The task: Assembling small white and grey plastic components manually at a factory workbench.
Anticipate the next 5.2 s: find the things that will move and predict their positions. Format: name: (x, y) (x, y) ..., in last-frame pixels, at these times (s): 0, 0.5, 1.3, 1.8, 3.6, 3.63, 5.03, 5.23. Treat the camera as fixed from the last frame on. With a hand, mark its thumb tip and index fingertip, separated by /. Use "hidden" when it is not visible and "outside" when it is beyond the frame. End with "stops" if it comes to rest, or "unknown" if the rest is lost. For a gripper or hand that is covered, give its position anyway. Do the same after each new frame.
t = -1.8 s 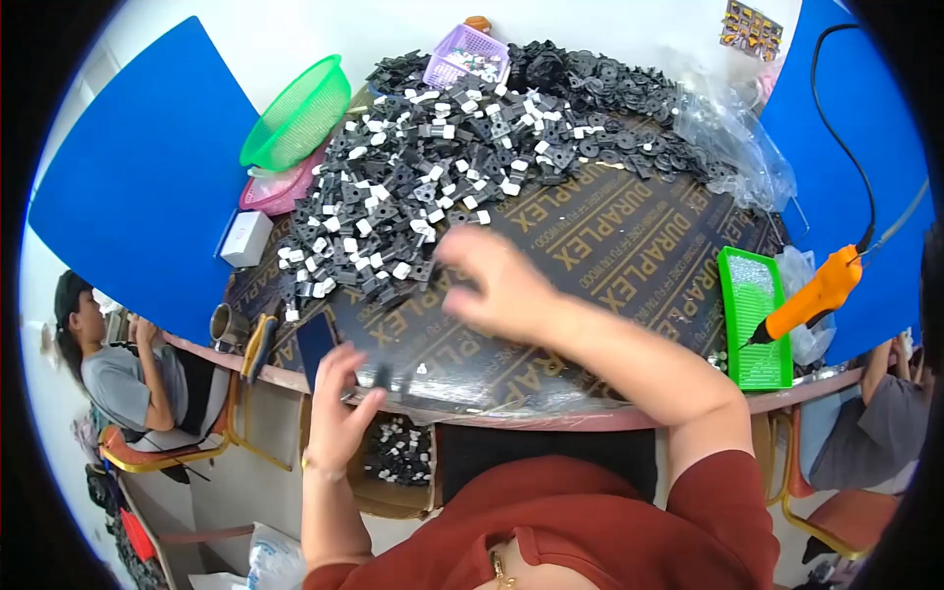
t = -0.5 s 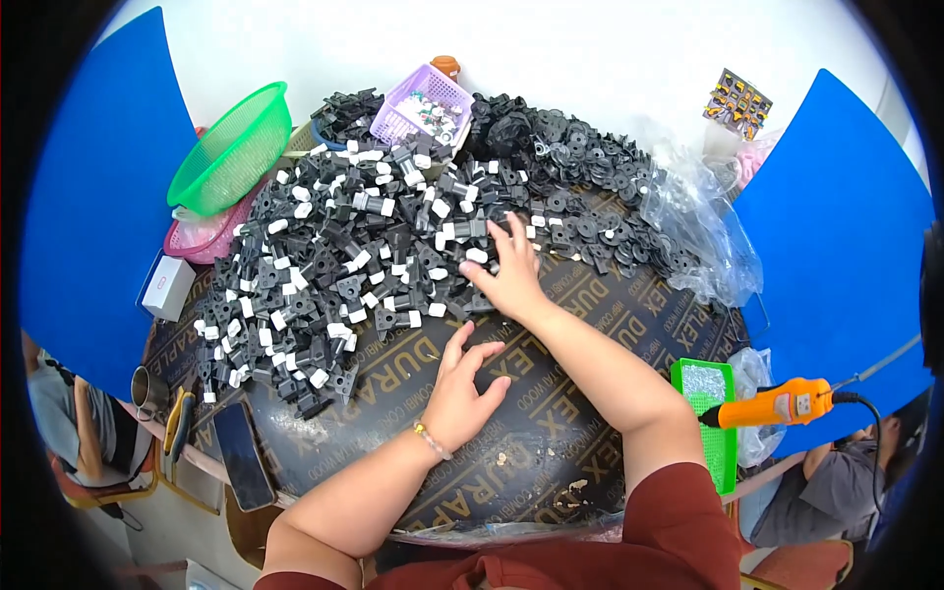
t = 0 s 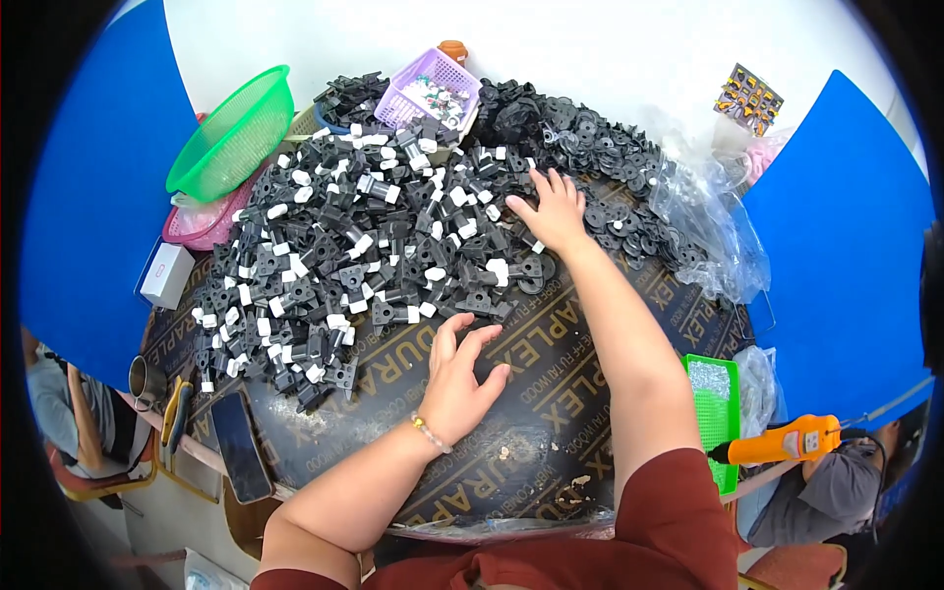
left hand: (503, 373)/(494, 330) (472, 373)/(465, 317) (499, 396)/(492, 355) (508, 419)/(511, 382) (519, 415)/(519, 387) stops
right hand: (504, 205)/(528, 175) (484, 272)/(498, 243) (640, 214)/(667, 214) (605, 214)/(621, 206) (627, 263)/(622, 249) (622, 260)/(617, 247) (638, 288)/(647, 282) (606, 320)/(624, 302)

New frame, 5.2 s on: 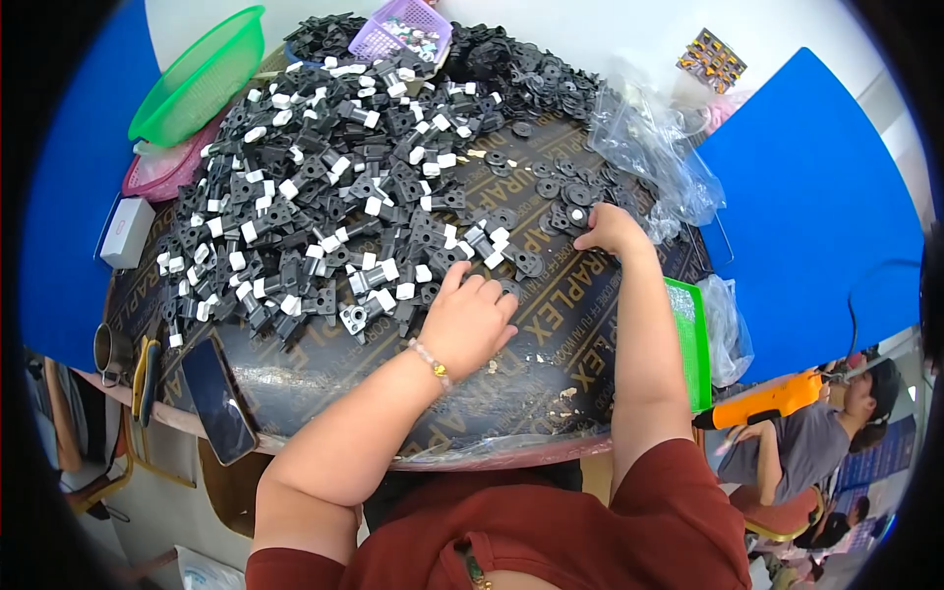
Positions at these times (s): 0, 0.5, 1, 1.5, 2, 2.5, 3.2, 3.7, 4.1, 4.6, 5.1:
left hand: (507, 330)/(510, 306) (509, 329)/(513, 304) (499, 282)/(495, 239) (488, 289)/(500, 268) (490, 296)/(500, 281) (484, 296)/(496, 282) (488, 292)/(503, 279) (468, 317)/(481, 306) (178, 334)/(176, 328) (148, 301)/(141, 288) (536, 326)/(525, 301)
right hand: (579, 246)/(596, 230) (591, 217)/(608, 197) (512, 287)/(512, 265) (544, 324)/(533, 308) (762, 495)/(765, 531) (773, 476)/(778, 505) (687, 458)/(681, 464) (505, 382)/(512, 361) (511, 381)/(519, 357) (581, 279)/(580, 269) (549, 224)/(557, 204)

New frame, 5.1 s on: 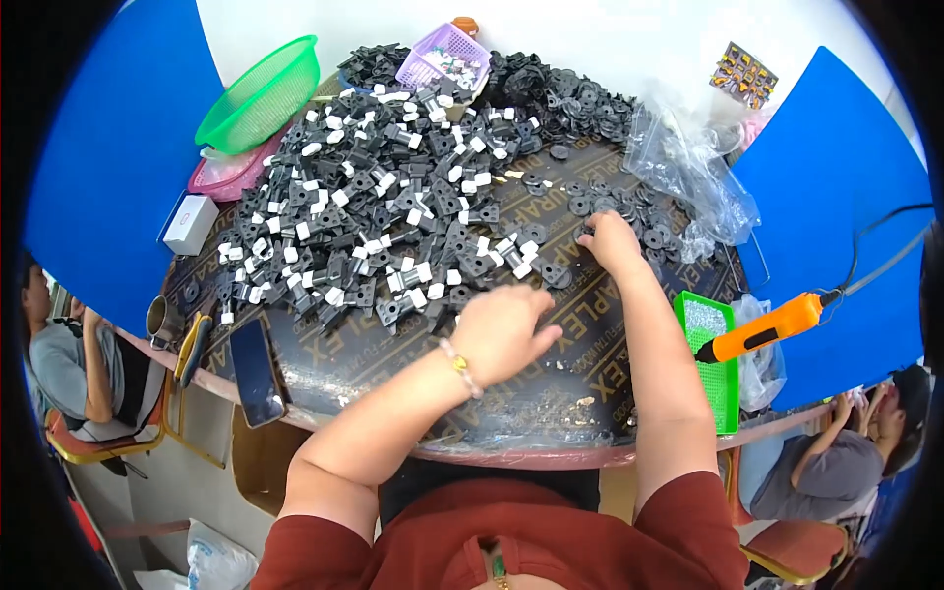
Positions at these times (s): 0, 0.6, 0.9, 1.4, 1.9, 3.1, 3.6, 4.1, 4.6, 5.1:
clear plastic bag: (687, 165) (687, 165) (685, 164) (702, 144) (677, 145) stops
grey plastic bracket with holes: hidden hidden hidden (719, 160) hidden (555, 233) (603, 278) (560, 284) (563, 274) (559, 289)
left hand: (552, 330)/(543, 307) (545, 342)/(542, 324) (539, 345)/(539, 327) (540, 347)/(542, 327) (542, 352)/(543, 332) (507, 279)/(498, 239) (537, 301)/(551, 278) (532, 300)/(543, 281) (541, 314)/(555, 288) (537, 319)/(539, 302)
right hand: (581, 242)/(590, 223) (604, 201)/(615, 192) (667, 177)/(705, 168) (710, 169)/(726, 146) (698, 184)/(705, 183) (544, 250)/(526, 243) (581, 292)/(570, 241) (542, 316)/(556, 276) (550, 309)/(567, 269) (562, 298)/(567, 291)

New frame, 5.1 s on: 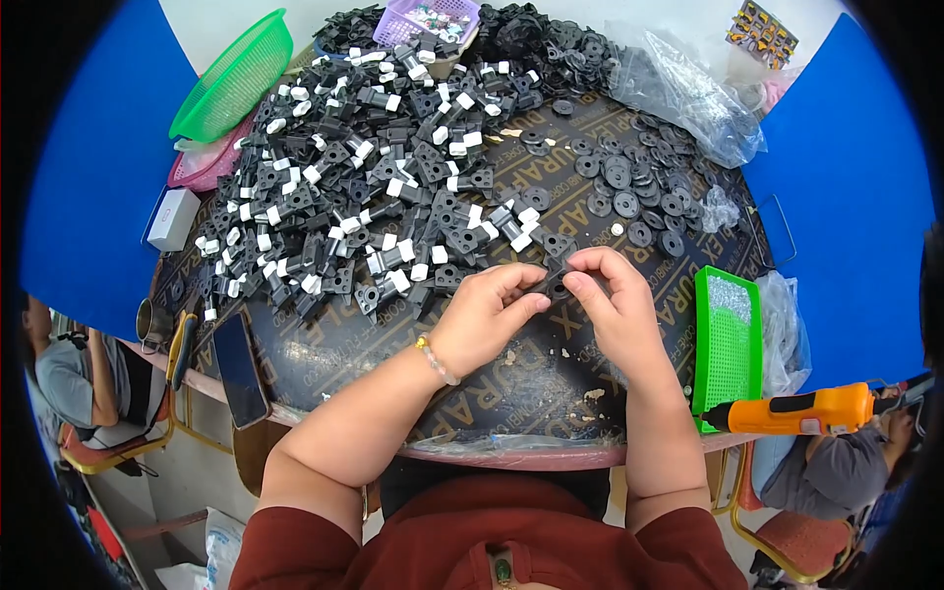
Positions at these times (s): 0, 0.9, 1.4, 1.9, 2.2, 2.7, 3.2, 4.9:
grey plastic bracket with holes: (556, 280) (510, 261) (480, 232) (484, 227) (500, 239) (546, 336) (562, 343) (562, 343)
left hand: (539, 301)/(541, 281) (511, 261)/(503, 238) (466, 224)/(465, 202) (472, 223)/(470, 204) (488, 233)/(485, 211) (548, 349)/(571, 325) (725, 350)/(749, 380) (639, 392)/(661, 371)
right hand: (566, 279)/(573, 270) (616, 249)/(613, 217) (564, 255)/(562, 227) (647, 290)/(652, 278) (632, 392)/(640, 377) (923, 281)/(880, 263) (864, 157)/(788, 197) (661, 393)/(659, 384)

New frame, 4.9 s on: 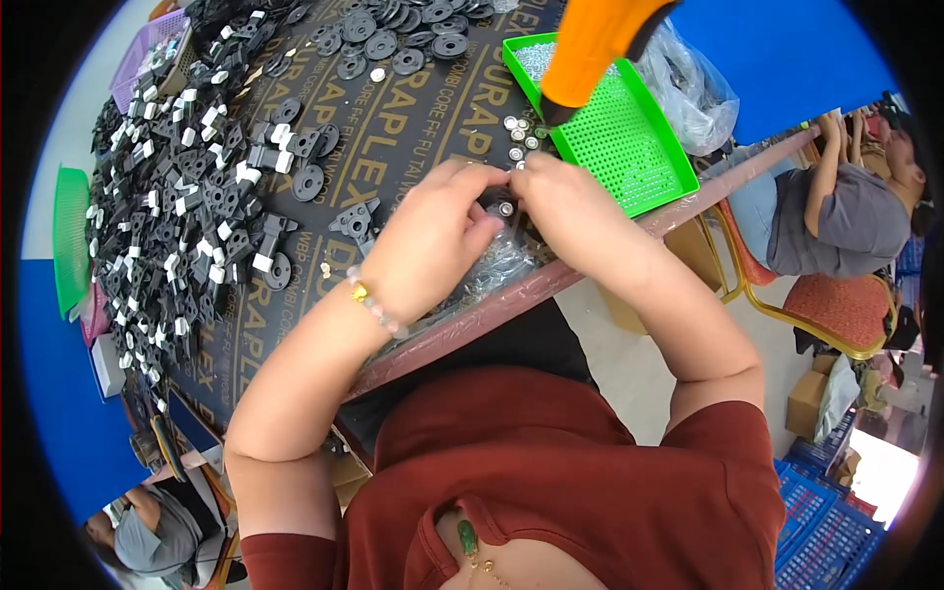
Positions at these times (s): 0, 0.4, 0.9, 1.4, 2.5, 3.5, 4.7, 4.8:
grey plastic bracket with holes: (357, 224) (357, 224) (252, 189) (279, 185) (310, 184) (306, 184) (241, 186) (242, 187)
left hand: (485, 224)/(499, 185) (334, 225)/(323, 195) (275, 204)/(258, 167) (281, 186)/(282, 162) (321, 182)/(324, 158) (310, 185)/(317, 162) (231, 188)/(229, 175) (231, 189)/(228, 177)
right hand: (532, 207)/(523, 198) (487, 217)/(488, 206) (476, 82)/(485, 61) (309, 105)/(312, 91) (157, 65)/(153, 67) (148, 50)/(149, 48) (282, 181)/(279, 164) (281, 181)/(279, 165)

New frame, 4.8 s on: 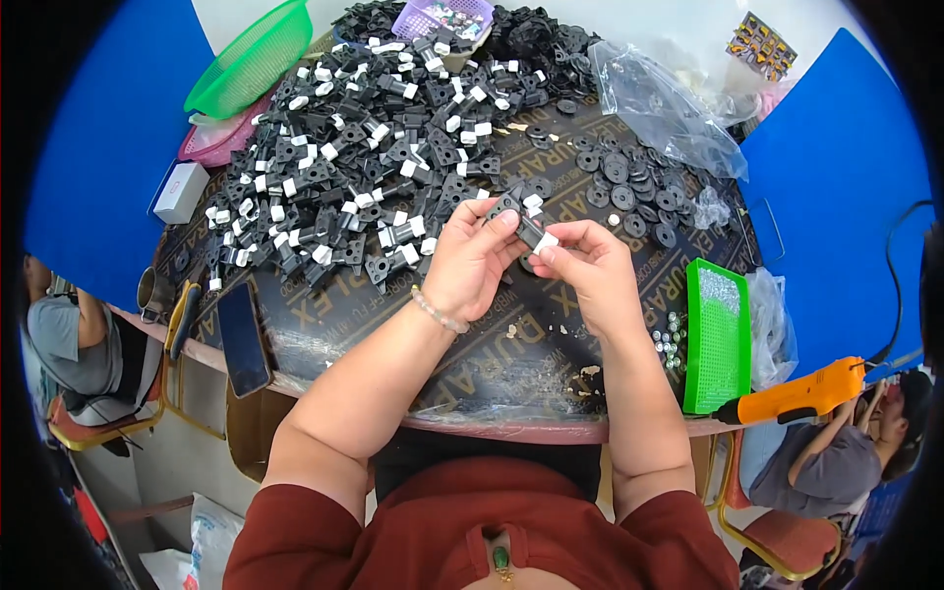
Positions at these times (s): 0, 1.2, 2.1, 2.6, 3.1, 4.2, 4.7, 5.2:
grey plastic bracket with holes: (518, 223) (529, 238) (538, 257) (550, 264) (539, 250) stops
small white plastic cap: (546, 245) (523, 274) (535, 294) (544, 299) (547, 288) stops
small metal bearing: hidden hidden hidden (633, 328) (544, 246) (543, 255) hidden hidden
grey plastic disc: hidden hidden hidden hidden hidden (601, 230) (557, 238) (552, 248)
left hand: (506, 215)/(503, 201) (524, 229)/(530, 231) (540, 253)/(549, 240) (550, 269)/(559, 244) (552, 265)/(553, 233) (535, 249)/(547, 235) stops
right hand: (547, 247)/(546, 232) (654, 325)/(657, 308) (644, 372)/(648, 366) (638, 329)/(644, 326) (555, 247)/(558, 245) (592, 235)/(602, 221) (565, 265)/(558, 239) (551, 271)/(559, 223)

